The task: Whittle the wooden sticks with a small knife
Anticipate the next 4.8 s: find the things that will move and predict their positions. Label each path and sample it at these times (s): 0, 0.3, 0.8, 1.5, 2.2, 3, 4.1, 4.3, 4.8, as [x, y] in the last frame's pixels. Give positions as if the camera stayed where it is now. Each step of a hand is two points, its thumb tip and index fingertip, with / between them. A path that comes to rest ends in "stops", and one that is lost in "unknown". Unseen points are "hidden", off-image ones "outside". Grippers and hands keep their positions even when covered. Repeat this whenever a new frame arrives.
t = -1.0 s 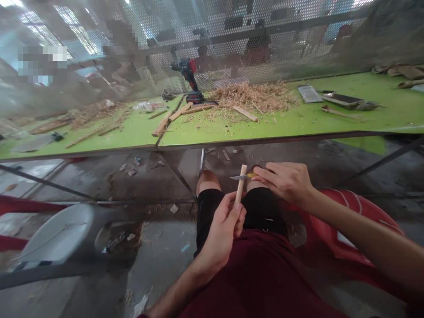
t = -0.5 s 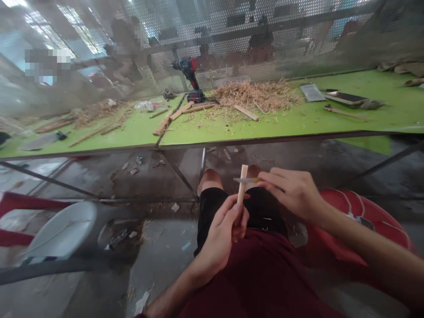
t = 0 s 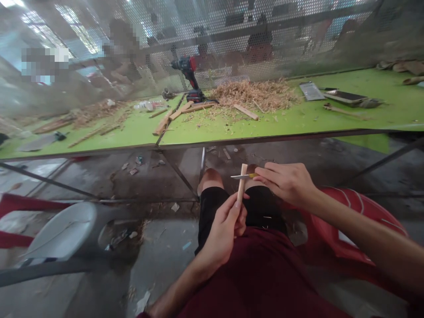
small knife with yellow collar: [251, 176] [274, 144] [248, 183] [261, 174] [253, 180] [266, 161] [249, 185] [257, 169] [250, 185]
left hand: [244, 199]/[249, 199] [245, 204]/[249, 205] [242, 201]/[246, 206] [242, 207]/[247, 213] [242, 203]/[245, 209] [241, 202]/[244, 202] [241, 198]/[249, 200] [243, 202]/[251, 201] [241, 197]/[248, 197]
right hand: [255, 178]/[255, 179] [276, 147]/[275, 148] [252, 186]/[251, 182] [263, 176]/[256, 176] [258, 183]/[253, 179] [268, 162]/[263, 169] [255, 186]/[252, 182] [264, 170]/[259, 167] [256, 187]/[252, 184]

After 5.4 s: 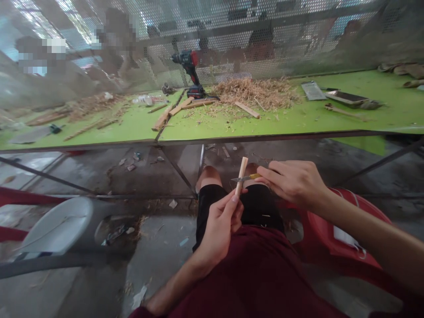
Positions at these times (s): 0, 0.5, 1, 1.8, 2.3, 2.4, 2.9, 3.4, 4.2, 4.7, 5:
pale wooden stick: [240, 178] [242, 183] [238, 180] [248, 190] [242, 184] [241, 183] [237, 180] stops
small knife with yellow collar: [252, 177] [280, 142] [250, 179] [286, 125] [250, 182] [249, 180] [247, 173] [277, 137] [243, 180] [257, 164] [244, 174]
left hand: [241, 193]/[248, 190] [241, 198]/[249, 195] [238, 195]/[246, 197] [246, 205]/[254, 204] [241, 200]/[250, 196] [240, 199]/[248, 195] [237, 194]/[246, 191] [237, 199]/[245, 195] [236, 196]/[239, 185] [237, 199]/[244, 190] [236, 197]/[244, 191]
right hand: [258, 177]/[255, 173] [281, 144]/[279, 142] [256, 181]/[254, 176] [284, 130]/[282, 129] [254, 184]/[254, 178] [254, 182]/[254, 177] [250, 175]/[250, 171] [279, 137]/[277, 137] [246, 182]/[246, 176] [260, 166]/[258, 162] [247, 177]/[250, 170]

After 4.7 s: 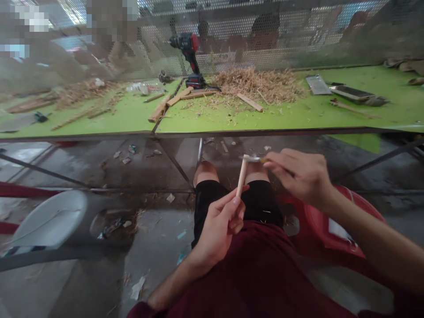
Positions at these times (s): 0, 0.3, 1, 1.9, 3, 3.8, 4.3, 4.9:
pale wooden stick: [242, 178] [242, 176] [241, 177] [240, 186] [246, 183] [246, 186] [245, 185] [228, 184]
small knife with yellow collar: [264, 160] [249, 170] [253, 163] [295, 120] [259, 169] [259, 176] [260, 171] [288, 146]
left hand: [241, 196]/[249, 187] [240, 194]/[248, 187] [239, 192]/[246, 187] [239, 203]/[247, 200] [244, 200]/[252, 200] [244, 202]/[251, 205] [242, 201]/[249, 202] [225, 202]/[232, 201]
right hand: [267, 162]/[264, 158] [253, 173]/[255, 166] [258, 164]/[256, 160] [294, 124]/[291, 123] [265, 167]/[265, 163] [265, 177]/[263, 170] [267, 171]/[264, 165] [291, 145]/[287, 142]

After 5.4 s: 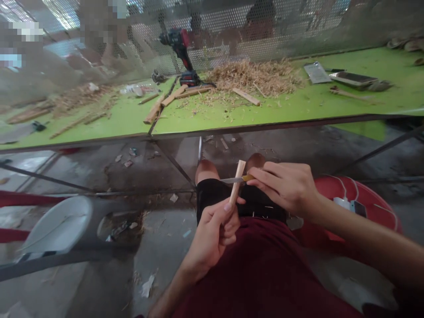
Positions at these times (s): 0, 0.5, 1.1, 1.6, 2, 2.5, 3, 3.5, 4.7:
pale wooden stick: [237, 183] [229, 176] [232, 176] [237, 177] [236, 179] [238, 185] [236, 179] [235, 177] [243, 185]
small knife with yellow collar: [246, 178] [248, 167] [243, 166] [271, 137] [246, 166] [287, 122] [245, 177] [245, 168] [251, 164]
left hand: [234, 200]/[243, 205] [229, 192]/[236, 196] [233, 192]/[238, 196] [236, 194]/[244, 197] [236, 194]/[243, 196] [236, 205]/[244, 207] [233, 196]/[241, 200] [235, 192]/[241, 197] [245, 201]/[248, 196]
right hand: [250, 182]/[245, 177] [255, 171]/[247, 168] [245, 170]/[245, 164] [277, 139]/[269, 141] [251, 168]/[248, 164] [285, 126]/[280, 129] [249, 181]/[243, 176] [250, 169]/[246, 166] [252, 168]/[249, 170]

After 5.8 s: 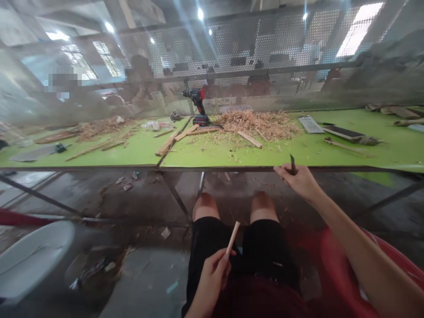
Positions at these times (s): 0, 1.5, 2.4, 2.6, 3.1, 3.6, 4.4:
pale wooden stick: [232, 241] [234, 131] stops
small knife with yellow collar: [293, 164] [242, 144] stops
left hand: [232, 249]/[236, 258] [229, 132]/[232, 131] [237, 132]/[237, 133] stops
right hand: [272, 168]/[285, 180] [236, 149]/[238, 152] [238, 132]/[238, 134] [238, 132]/[238, 134] [238, 134]/[238, 135] [236, 135]/[237, 136] [238, 132]/[238, 134]

